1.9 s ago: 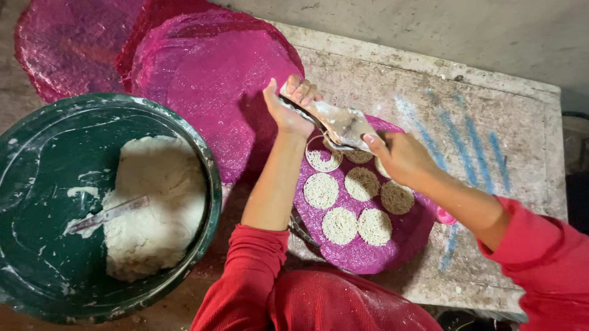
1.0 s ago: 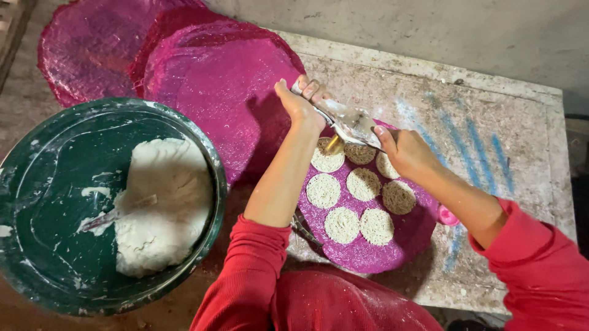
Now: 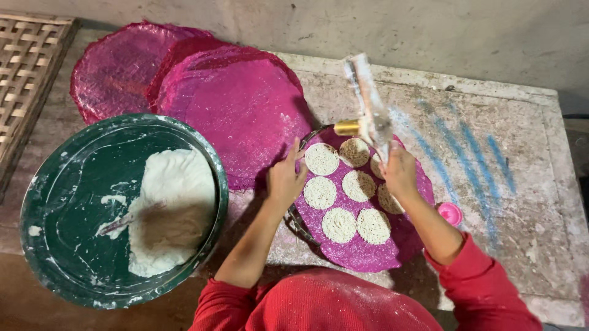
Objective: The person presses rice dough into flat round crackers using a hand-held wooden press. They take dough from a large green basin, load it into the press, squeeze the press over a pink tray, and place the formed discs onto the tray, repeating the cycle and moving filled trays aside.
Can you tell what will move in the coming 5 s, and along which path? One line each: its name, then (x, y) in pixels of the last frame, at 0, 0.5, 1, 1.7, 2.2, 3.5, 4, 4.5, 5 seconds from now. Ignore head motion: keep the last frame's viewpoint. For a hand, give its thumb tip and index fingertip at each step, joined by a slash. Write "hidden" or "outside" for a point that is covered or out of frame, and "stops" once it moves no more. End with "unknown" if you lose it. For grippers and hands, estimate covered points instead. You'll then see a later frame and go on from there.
wooden dough press with brass nozzle: (374, 124) (426, 163) (520, 215) (496, 247) (496, 247) (496, 247) (482, 246) (559, 245) (493, 230)
pink mesh sheet with dough discs: (361, 198) (361, 198) (361, 198) (358, 193) (351, 191) (504, 143) stops
empty pink mesh sheet: (235, 118) (235, 118) (235, 118) (235, 118) (235, 118) (235, 118) (227, 116) (326, 122) (364, 187)
white ring mold: (321, 159) (322, 158) (281, 192) (278, 207) (275, 217) stops
left hand: (304, 159)/(294, 135) (332, 175)/(314, 137) (294, 207)/(259, 174) (297, 180)/(286, 171) (296, 164)/(285, 156) (385, 101)/(382, 88) (267, 141)/(260, 134) (329, 167)/(326, 167) (378, 243)/(374, 211)
right hand: (393, 140)/(377, 157) (442, 194)/(410, 194) (499, 242)/(507, 254) (435, 182)/(436, 174) (420, 172)/(430, 170) (588, 194)/outside (467, 280)/(491, 272) (519, 280)/(533, 282) (480, 273)/(473, 264)

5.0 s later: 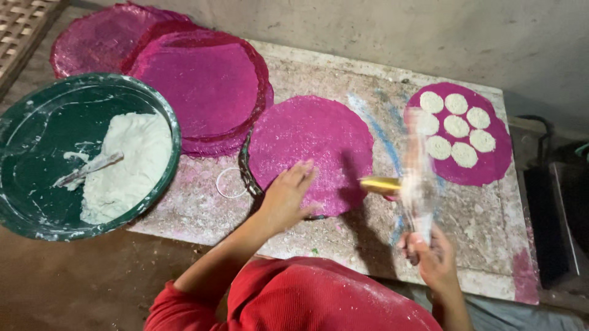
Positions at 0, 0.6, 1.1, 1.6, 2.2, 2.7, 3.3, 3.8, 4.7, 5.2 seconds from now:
wooden dough press with brass nozzle: (416, 188) (233, 287) (138, 203) (169, 190) (165, 195) (157, 198) (137, 194) (102, 190) (85, 186) (78, 186)
white ring mold: (232, 182) (232, 182) (232, 182) hidden hidden (272, 161) stops
left hand: (318, 203)/(315, 173) (244, 268)/(261, 251) (121, 222)/(173, 204) (184, 223)/(186, 197) (184, 228)/(188, 212) (181, 229)/(182, 208) (170, 219)/(151, 181) (139, 215)/(120, 178) (123, 216)/(125, 202) (117, 210)/(113, 189)
right hand: (412, 237)/(407, 230) (281, 279)/(298, 249) (257, 152)/(259, 145) (216, 163)/(216, 136) (200, 196)/(197, 182) (281, 162)/(277, 158) (175, 202)/(182, 179) (135, 189)/(135, 173) (216, 166)/(206, 145) (117, 158)/(64, 174)

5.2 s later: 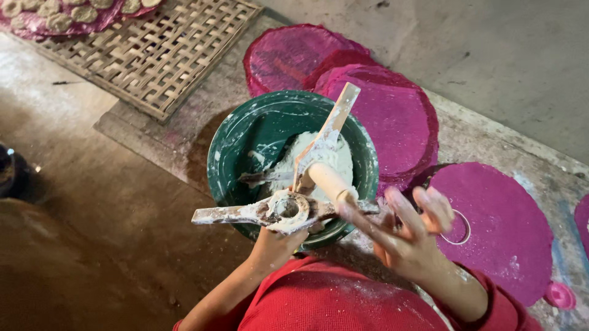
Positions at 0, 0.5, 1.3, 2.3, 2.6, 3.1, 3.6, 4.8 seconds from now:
wooden dough press with brass nozzle: (296, 202) (214, 180) (217, 180) (272, 182) (263, 163) (261, 156) (269, 174) (266, 173)
dough-covered spatula: (265, 176) (271, 176) (305, 202) (316, 187) (311, 186) (308, 178) (297, 165) (282, 182)
scoop of white dough: hidden hidden hidden (284, 181) (284, 167) (284, 161) (278, 175) (275, 171)
left hand: (306, 230)/(307, 208) (237, 179)/(210, 162) (239, 177)/(209, 160) (293, 197)/(283, 169) (279, 168)/(264, 143) (270, 164)/(245, 128) (288, 180)/(274, 154) (280, 192)/(270, 147)
right hand: (383, 205)/(347, 210) (302, 182)/(295, 173) (324, 205)/(301, 199) (358, 196)/(347, 190) (324, 192)/(309, 171) (320, 189)/(308, 171) (311, 174)/(318, 168) (310, 186)/(307, 181)

